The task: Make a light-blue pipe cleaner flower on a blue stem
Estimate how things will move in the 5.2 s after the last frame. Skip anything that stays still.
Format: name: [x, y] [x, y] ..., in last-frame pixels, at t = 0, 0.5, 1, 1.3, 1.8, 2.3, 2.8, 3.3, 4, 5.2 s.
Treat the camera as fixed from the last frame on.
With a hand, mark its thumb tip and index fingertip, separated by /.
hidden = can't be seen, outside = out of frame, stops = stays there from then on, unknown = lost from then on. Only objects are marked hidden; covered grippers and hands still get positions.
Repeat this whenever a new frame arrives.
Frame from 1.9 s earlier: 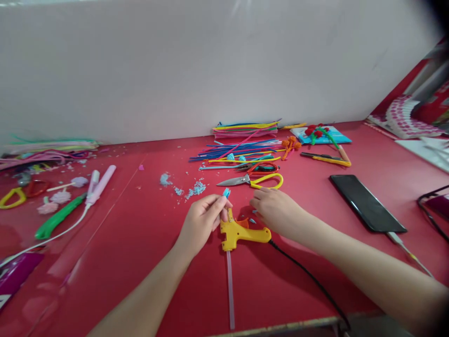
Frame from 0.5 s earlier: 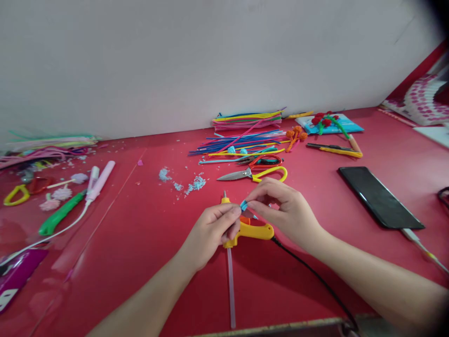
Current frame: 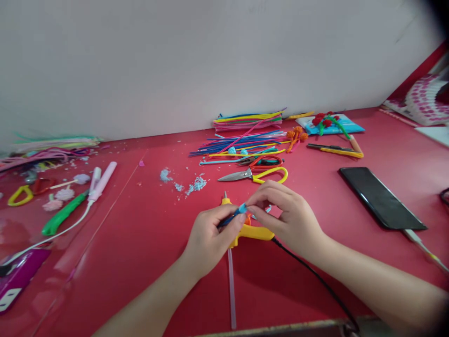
light-blue pipe cleaner flower on blue stem: [235, 214] [237, 225] [237, 225] [236, 224] [235, 224] [231, 222] [242, 207] [242, 207] [254, 226] [251, 225]
small light-blue pipe cleaner petal: [243, 208] [244, 223] [243, 222] [242, 221] [241, 221] hidden hidden hidden hidden hidden
left hand: [244, 217]/[246, 223] [235, 230]/[246, 224] [234, 233]/[244, 220] [236, 229]/[242, 229] [235, 231]/[243, 228] [231, 229]/[248, 221] [239, 214]/[257, 200] [241, 208]/[245, 192] [254, 236]/[267, 221] [258, 238]/[261, 215]
right hand: [252, 207]/[249, 210] [257, 231]/[251, 228] [256, 230]/[250, 229] [256, 227]/[250, 225] [254, 226]/[250, 226] [253, 227]/[250, 223] [244, 225]/[245, 236] [252, 223]/[253, 238] [256, 234]/[251, 241] [257, 235]/[248, 237]

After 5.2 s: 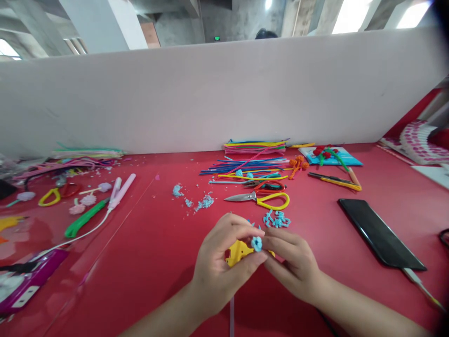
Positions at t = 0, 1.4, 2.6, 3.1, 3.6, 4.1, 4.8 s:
light-blue pipe cleaner flower on blue stem: [257, 244] [254, 229] [211, 224] [232, 241] [228, 238] [227, 241] [242, 262]
yellow hot glue gun: [241, 251] [241, 251] [254, 209] [266, 204] [263, 205] [291, 193] [280, 216]
left hand: [262, 256]/[266, 237] [251, 228]/[266, 222] [223, 205]/[222, 215] [253, 234]/[249, 241] [250, 231]/[241, 242] [239, 219]/[245, 227] [256, 241]/[260, 245]
right hand: [261, 254]/[253, 255] [259, 243]/[258, 250] [264, 227]/[262, 210] [269, 223]/[270, 205] [263, 224]/[265, 206] [280, 208]/[273, 203] [263, 228]/[264, 224]

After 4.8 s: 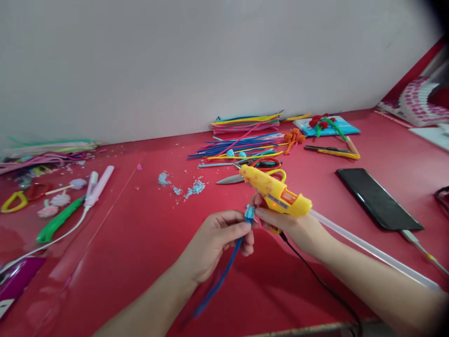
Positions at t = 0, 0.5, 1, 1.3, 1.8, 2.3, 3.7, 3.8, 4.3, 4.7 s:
light-blue pipe cleaner flower on blue stem: [236, 248] [233, 243] [247, 237] [255, 232] [256, 241] [262, 247] [256, 238] [256, 238] [256, 238] [249, 250]
yellow hot glue gun: [276, 194] [287, 201] [287, 194] [287, 198] [287, 201] [294, 203] [296, 207] [296, 207] [295, 205] [292, 202]
left hand: [251, 224]/[255, 227] [247, 222]/[248, 226] [252, 230]/[257, 236] [255, 236]/[264, 248] [255, 242]/[267, 251] [258, 248]/[264, 266] [257, 245]/[260, 259] [258, 245]/[261, 259] [259, 245]/[263, 262] [254, 238]/[259, 245]
right hand: [257, 209]/[258, 205] [257, 211]/[261, 207] [257, 218]/[266, 218] [262, 233]/[264, 223] [263, 241]/[262, 227] [271, 241]/[274, 227] [264, 242]/[268, 222] [264, 242]/[269, 222] [261, 238]/[270, 222] [257, 230]/[263, 219]

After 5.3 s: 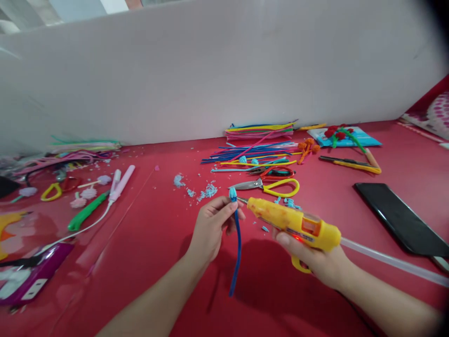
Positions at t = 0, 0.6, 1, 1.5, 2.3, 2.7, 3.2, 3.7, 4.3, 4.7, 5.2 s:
light-blue pipe cleaner flower on blue stem: [239, 234] [244, 239] [245, 238] [245, 239] [243, 235] [232, 231] [244, 248] [245, 255] [246, 265] stops
yellow hot glue gun: [293, 225] [288, 224] [285, 226] [285, 225] [281, 225] [249, 235] [258, 250] stops
small light-blue pipe cleaner petal: hidden hidden hidden hidden hidden hidden hidden [261, 214] [265, 224] [264, 224] [265, 220]
left hand: [237, 204]/[239, 211] [240, 207]/[239, 214] [240, 207]/[239, 215] [240, 207]/[238, 216] [238, 205]/[237, 213] [227, 199]/[230, 204] [246, 210]/[245, 219] [254, 218]/[250, 228] [260, 229]/[255, 238] [259, 231]/[256, 239] [260, 231]/[254, 241]
right hand: [276, 236]/[277, 237] [274, 234]/[268, 232] [270, 234]/[265, 232] [270, 233]/[263, 231] [269, 234]/[273, 242] [265, 249]/[256, 237] [270, 225]/[268, 223] [271, 218]/[264, 219] [274, 223]/[271, 226] [272, 223]/[270, 224] [272, 227]/[272, 220]

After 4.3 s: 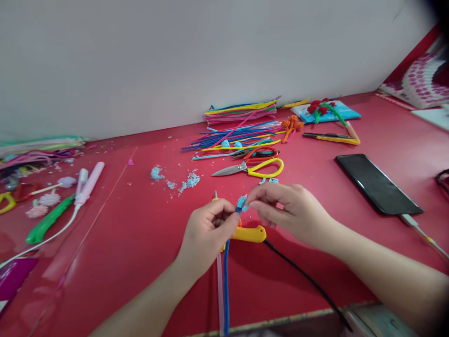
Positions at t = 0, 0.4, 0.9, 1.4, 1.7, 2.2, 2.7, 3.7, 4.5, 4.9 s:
light-blue pipe cleaner flower on blue stem: [227, 253] [227, 253] [228, 252] [229, 253] [229, 251] [230, 251] [229, 252] [228, 243] [190, 215] [204, 223]
yellow hot glue gun: [242, 234] [242, 234] [242, 234] [242, 234] [242, 234] [242, 234] [242, 234] [242, 234] [233, 221] [256, 201]
left hand: [240, 214]/[236, 223] [240, 216]/[237, 225] [240, 216]/[235, 227] [239, 216]/[235, 226] [240, 215]/[236, 226] [239, 215]/[236, 226] [238, 216]/[237, 228] [232, 203]/[234, 205] [192, 181]/[197, 184] [208, 187]/[213, 194]
right hand: [253, 206]/[251, 209] [252, 206]/[251, 207] [252, 210]/[251, 203] [249, 214]/[248, 205] [246, 215]/[250, 204] [246, 214]/[248, 204] [247, 214]/[247, 205] [254, 209]/[254, 209] [256, 228]/[242, 217] [251, 216]/[247, 217]

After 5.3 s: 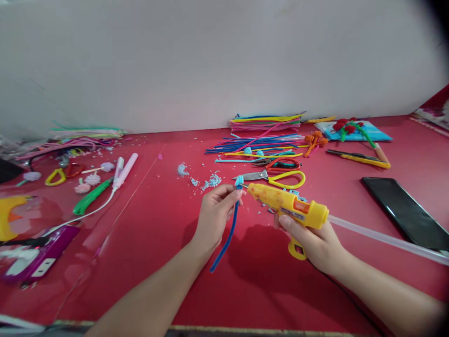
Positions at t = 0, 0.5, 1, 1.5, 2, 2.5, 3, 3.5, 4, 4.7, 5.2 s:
light-blue pipe cleaner flower on blue stem: [234, 223] [233, 223] [234, 223] [234, 223] [223, 214] [236, 230] [238, 233] [242, 241] [245, 247] [245, 250] [251, 248]
yellow hot glue gun: [290, 207] [290, 206] [290, 206] [288, 205] [260, 215] [256, 232] stops
left hand: [242, 191]/[243, 198] [242, 191]/[243, 198] [242, 190]/[243, 198] [242, 190]/[241, 199] [228, 181]/[231, 186] [246, 193]/[248, 199] [251, 197]/[250, 203] [260, 207]/[256, 217] [265, 216]/[261, 223] [266, 216]/[262, 225] [266, 213]/[265, 217]
right hand: [280, 218]/[277, 225] [280, 216]/[284, 230] [279, 215]/[286, 231] [278, 217]/[285, 231] [267, 227]/[262, 220] [283, 201]/[282, 203] [274, 209]/[274, 213] [277, 207]/[273, 208] [278, 212]/[275, 212] [280, 209]/[277, 210] [277, 216]/[276, 206]

